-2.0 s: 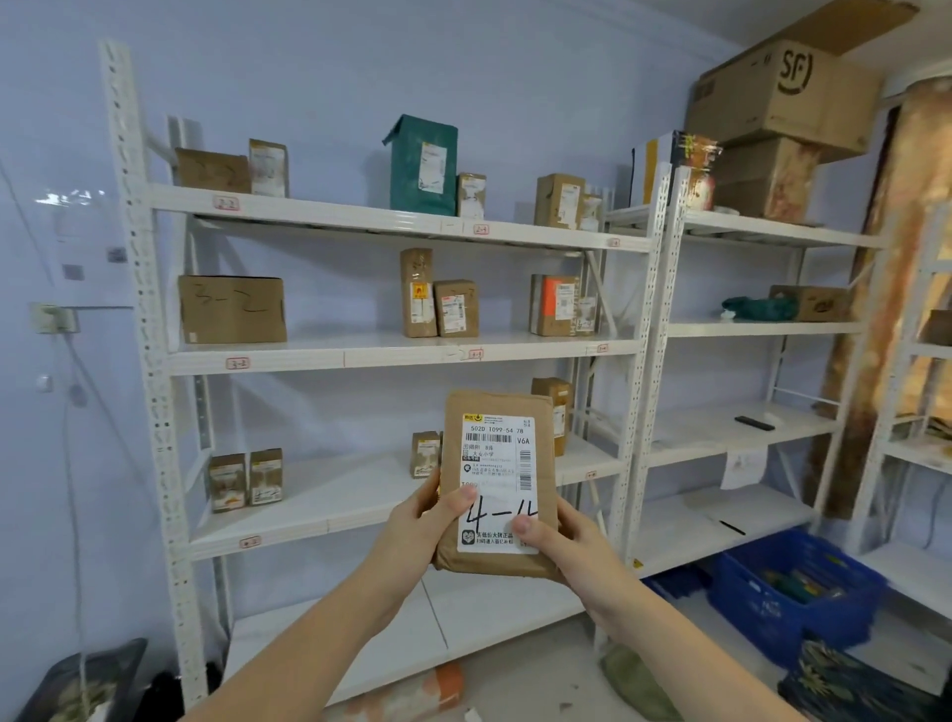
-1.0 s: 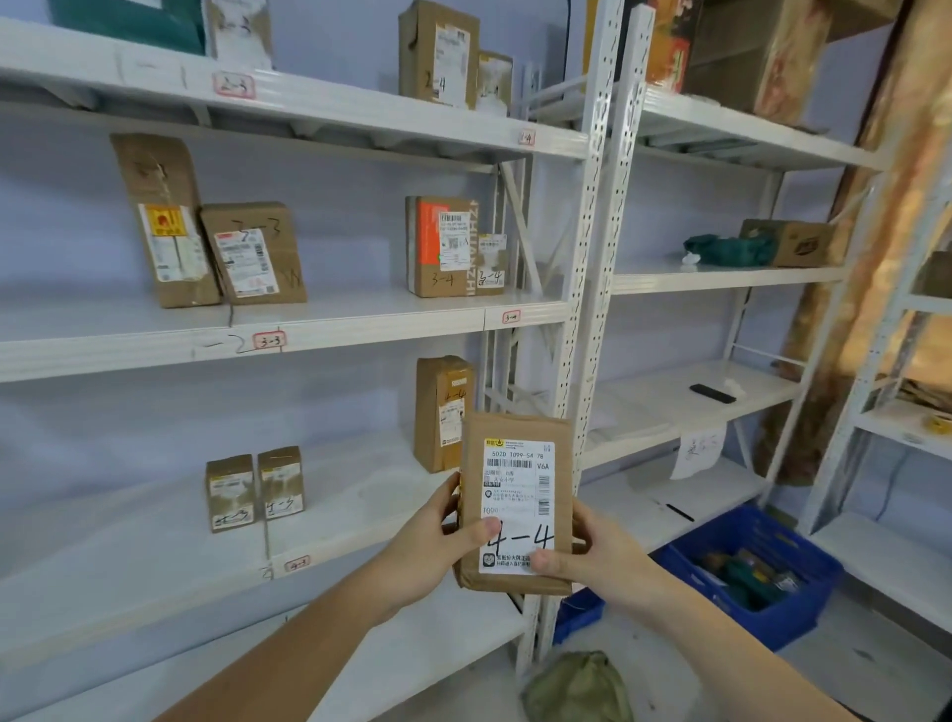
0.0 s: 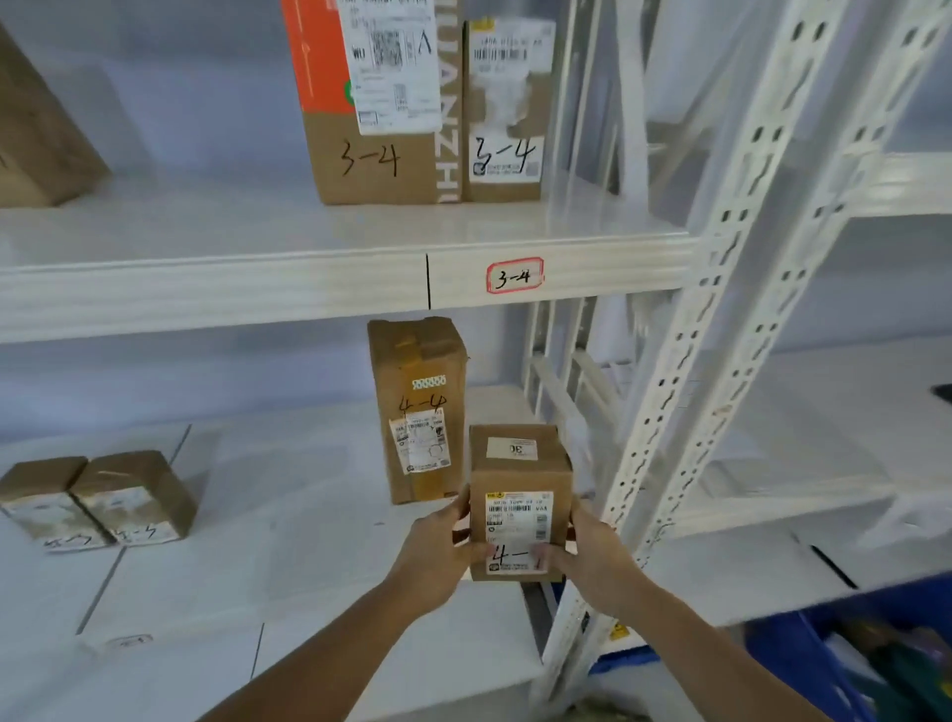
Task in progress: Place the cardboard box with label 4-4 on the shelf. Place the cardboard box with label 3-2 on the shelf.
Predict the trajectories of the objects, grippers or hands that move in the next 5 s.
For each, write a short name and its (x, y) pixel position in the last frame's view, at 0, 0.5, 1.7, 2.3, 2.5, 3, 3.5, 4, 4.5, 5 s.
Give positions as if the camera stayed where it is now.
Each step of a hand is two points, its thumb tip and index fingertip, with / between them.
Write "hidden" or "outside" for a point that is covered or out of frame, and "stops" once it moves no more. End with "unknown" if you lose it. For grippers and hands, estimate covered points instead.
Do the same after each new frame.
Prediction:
small cardboard box with white shipping label marked 4-4: (519, 503) (513, 459) (511, 437) hidden hidden hidden hidden hidden hidden hidden
left hand: (487, 553)/(487, 497) (486, 499)/(480, 495) (427, 530)/(405, 500) unknown
right hand: (536, 548)/(541, 500) (530, 504)/(538, 466) (510, 485)/(509, 443) unknown

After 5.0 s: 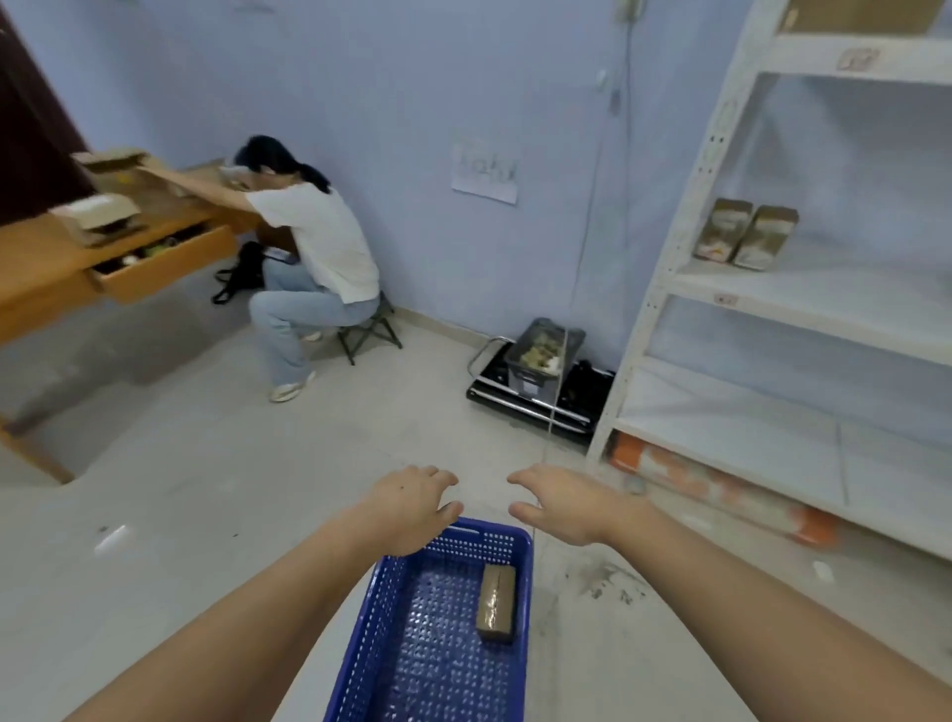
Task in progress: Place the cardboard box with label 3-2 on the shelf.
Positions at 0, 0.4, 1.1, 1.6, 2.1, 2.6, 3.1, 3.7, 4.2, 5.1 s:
narrow plain cardboard box marked 3-2: (497, 601) (497, 601) (495, 594) (482, 592) (459, 510) (408, 354) (230, 378) outside outside outside
left hand: (460, 499)/(454, 473) (448, 544)/(448, 532) (475, 596)/(469, 602) (465, 594)/(472, 603) (434, 519)/(455, 525) (378, 367)/(394, 349) (68, 180)/(178, 59) outside/(53, 10) outside/(804, 137) outside
right hand: (509, 502)/(510, 471) (493, 562)/(503, 560) (492, 598)/(514, 600) (465, 586)/(497, 599) (451, 532)/(490, 509) (427, 407)/(447, 363) (266, 399)/(342, 265) outside/(372, 81) outside outside

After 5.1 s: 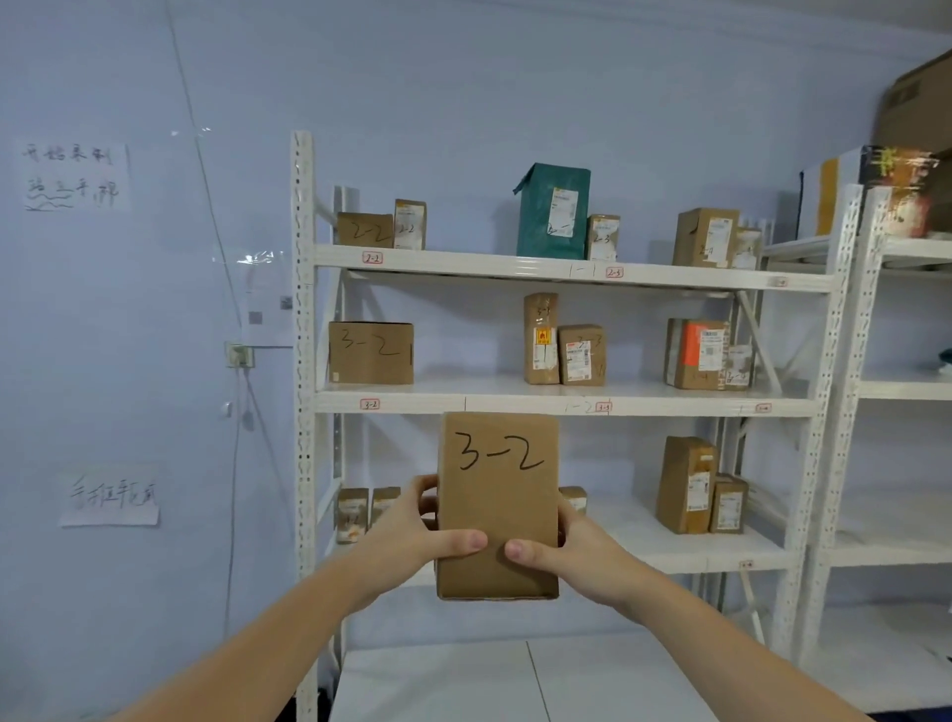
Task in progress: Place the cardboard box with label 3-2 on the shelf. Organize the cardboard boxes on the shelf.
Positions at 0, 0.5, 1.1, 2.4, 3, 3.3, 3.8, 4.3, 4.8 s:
narrow plain cardboard box marked 3-2: (498, 506) (507, 420) (461, 356) (436, 355) stops
left hand: (488, 537)/(454, 476) (503, 434)/(485, 406) (453, 367)/(446, 352) (417, 369)/(405, 380) (442, 366)/(429, 369) (450, 354)/(436, 352) (430, 323)/(423, 314) (441, 338)/(434, 326) (547, 331)/(536, 315)
right hand: (503, 544)/(512, 487) (514, 439)/(516, 412) (465, 367)/(471, 345) (436, 370)/(446, 357) (467, 356)/(465, 346) (464, 349)/(463, 342) (460, 334)/(462, 324) (474, 326)/(476, 314) (588, 328)/(590, 325)

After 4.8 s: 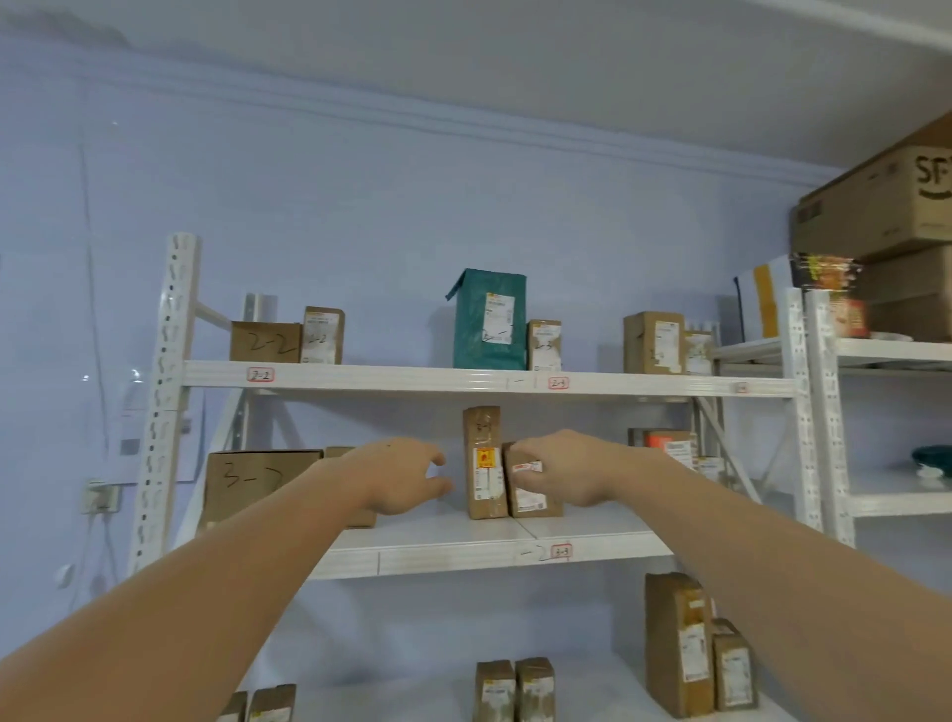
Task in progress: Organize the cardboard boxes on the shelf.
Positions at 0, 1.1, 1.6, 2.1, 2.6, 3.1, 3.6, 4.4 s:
left hand: (454, 478)/(445, 452) (630, 485)/(613, 467) (707, 496)/(681, 475) (724, 475)/(700, 457) (728, 481)/(702, 464) (614, 545)/(585, 528) (519, 565)/(492, 546) (679, 557)/(655, 540)
right hand: (510, 473)/(517, 464) (678, 492)/(673, 471) (748, 500)/(728, 479) (764, 478)/(749, 462) (771, 481)/(753, 466) (665, 533)/(641, 515) (571, 554)/(551, 533) (754, 560)/(737, 542)

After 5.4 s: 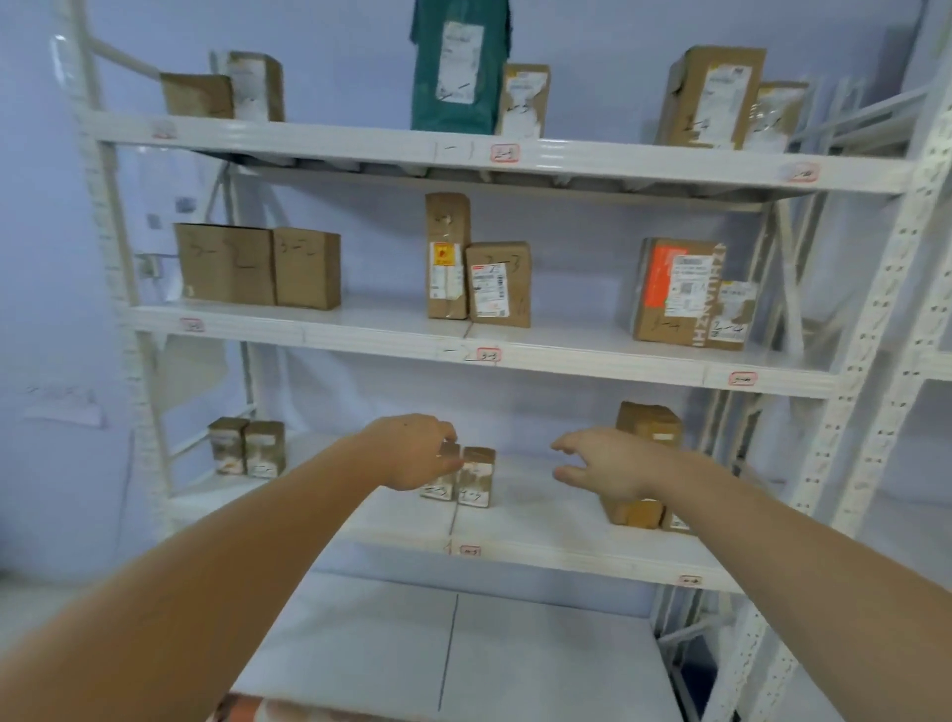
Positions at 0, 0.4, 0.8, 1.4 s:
left hand: (463, 454)/(454, 435) (251, 491)/(257, 467) (240, 481)/(242, 467) (382, 456)/(383, 445)
right hand: (554, 466)/(553, 439) (359, 484)/(372, 465) (316, 483)/(327, 465) (448, 471)/(450, 459)

